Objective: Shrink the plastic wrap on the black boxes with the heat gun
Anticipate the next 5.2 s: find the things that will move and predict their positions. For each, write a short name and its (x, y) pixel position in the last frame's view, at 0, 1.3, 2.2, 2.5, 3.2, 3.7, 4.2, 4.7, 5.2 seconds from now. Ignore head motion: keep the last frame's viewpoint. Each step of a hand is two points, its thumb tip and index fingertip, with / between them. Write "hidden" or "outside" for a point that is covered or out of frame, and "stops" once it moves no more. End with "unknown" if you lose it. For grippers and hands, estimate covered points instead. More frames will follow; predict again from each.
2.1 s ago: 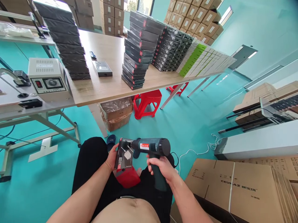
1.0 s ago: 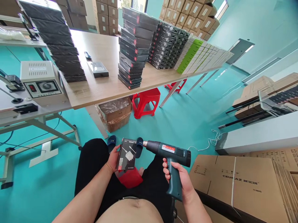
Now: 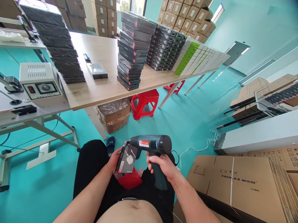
dark teal heat gun: (155, 152) (159, 163) (158, 150) (162, 153) (158, 171) (161, 164) (155, 166) (161, 157) (161, 159)
right hand: (151, 162)/(147, 159) (157, 169)/(152, 167) (156, 160)/(151, 157) (161, 159)/(157, 157) (160, 181)/(154, 177) (156, 172)/(151, 169) (151, 175)/(148, 175) (156, 163)/(152, 161) (157, 165)/(152, 163)

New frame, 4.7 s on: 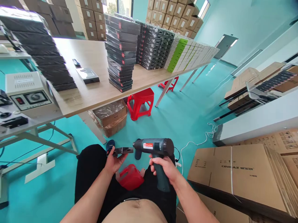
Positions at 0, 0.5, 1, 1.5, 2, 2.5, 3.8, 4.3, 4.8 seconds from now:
black shrink-wrapped box: (123, 151) (121, 151) (120, 150) (120, 151) (118, 153) (117, 152) (124, 163) (125, 163) (122, 159)
dark teal heat gun: (157, 155) (157, 157) (159, 160) (158, 159) (162, 163) (158, 170) (157, 158) (156, 156) (155, 158)
left hand: (115, 147)/(118, 149) (115, 148)/(118, 149) (113, 147)/(118, 149) (113, 148)/(118, 149) (116, 156)/(117, 151) (115, 155)/(115, 152) (121, 159)/(121, 157) (121, 158)/(121, 157) (119, 156)/(118, 154)
right hand: (152, 160)/(149, 159) (153, 163)/(149, 161) (157, 164)/(153, 162) (156, 164)/(152, 162) (160, 168)/(155, 166) (157, 177)/(151, 174) (155, 163)/(150, 161) (154, 162)/(150, 160) (152, 167)/(148, 165)

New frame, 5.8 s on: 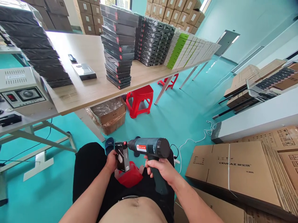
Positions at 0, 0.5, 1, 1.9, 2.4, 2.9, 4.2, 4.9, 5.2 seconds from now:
black shrink-wrapped box: (122, 157) (120, 155) (119, 155) (121, 155) (121, 154) (120, 155) (122, 154) (122, 154) (120, 151)
dark teal heat gun: (153, 155) (156, 160) (151, 165) (158, 153) (148, 167) (149, 157) (155, 148) (154, 157) (157, 160)
left hand: (118, 153)/(118, 152) (117, 152)/(117, 152) (115, 151)/(116, 150) (118, 146)/(129, 147) (118, 146)/(124, 148) (118, 147)/(124, 148) (118, 147)/(124, 149) (117, 147)/(123, 148) (115, 145)/(120, 145)
right hand: (149, 164)/(145, 160) (155, 170)/(150, 167) (150, 176)/(145, 173) (156, 153)/(151, 153) (150, 179)/(145, 177) (148, 167)/(143, 165) (152, 156)/(149, 153) (153, 166)/(149, 164) (157, 169)/(151, 167)

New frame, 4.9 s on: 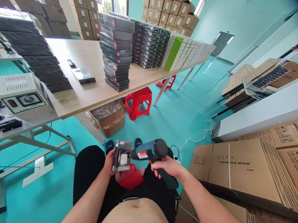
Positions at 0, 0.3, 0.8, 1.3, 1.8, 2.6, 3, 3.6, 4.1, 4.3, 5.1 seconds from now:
dark teal heat gun: (154, 157) (157, 160) (154, 161) (151, 162) (147, 165) (159, 158) (161, 165) (160, 163) (160, 157) (160, 156) (160, 169)
left hand: (117, 149)/(123, 149) (115, 147)/(120, 147) (114, 147)/(119, 148) (113, 147)/(118, 149) (114, 146)/(119, 148) (116, 151)/(119, 148) (115, 155)/(115, 151) (114, 154)/(115, 151) (121, 157)/(122, 155) (121, 157)/(122, 155) (115, 154)/(114, 154)
right hand: (153, 166)/(149, 164) (157, 170)/(152, 167) (150, 169)/(146, 167) (149, 170)/(145, 169) (144, 175)/(140, 174) (156, 162)/(152, 160) (159, 172)/(154, 169) (158, 171)/(153, 169) (159, 162)/(153, 160) (158, 161)/(153, 159) (160, 180)/(154, 177)

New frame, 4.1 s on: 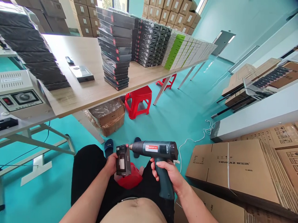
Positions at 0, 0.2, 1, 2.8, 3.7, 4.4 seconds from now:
black shrink-wrapped box: (123, 160) (124, 161) (119, 155) hidden (124, 160) (129, 153)
dark teal heat gun: (159, 157) (160, 157) (160, 170) (156, 169) (167, 162) (165, 160)
left hand: (120, 157)/(122, 155) (120, 157)/(122, 155) (115, 154)/(113, 154) unknown
right hand: (158, 163)/(152, 160) (158, 161)/(152, 159) (159, 180)/(154, 178) (158, 181)/(151, 177) (167, 166)/(162, 163) (164, 164)/(159, 162)

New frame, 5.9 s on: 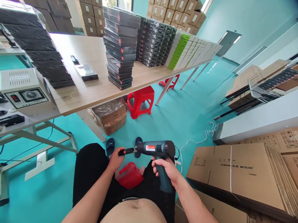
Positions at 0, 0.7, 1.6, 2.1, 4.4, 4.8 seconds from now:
black shrink-wrapped box: (127, 151) (129, 152) (123, 152) (127, 150) (119, 158) (121, 159)
dark teal heat gun: (159, 156) (161, 159) (148, 163) (153, 155) (159, 177) (156, 151)
left hand: (124, 155)/(127, 149) (124, 155)/(126, 149) (123, 155)/(126, 149) (123, 155)/(125, 149) (114, 148)/(120, 148) (119, 147)/(130, 151)
right hand: (155, 161)/(153, 159) (157, 163)/(154, 162) (147, 172)/(145, 171) (150, 162)/(147, 161) (162, 190)/(155, 186) (155, 157)/(150, 155)

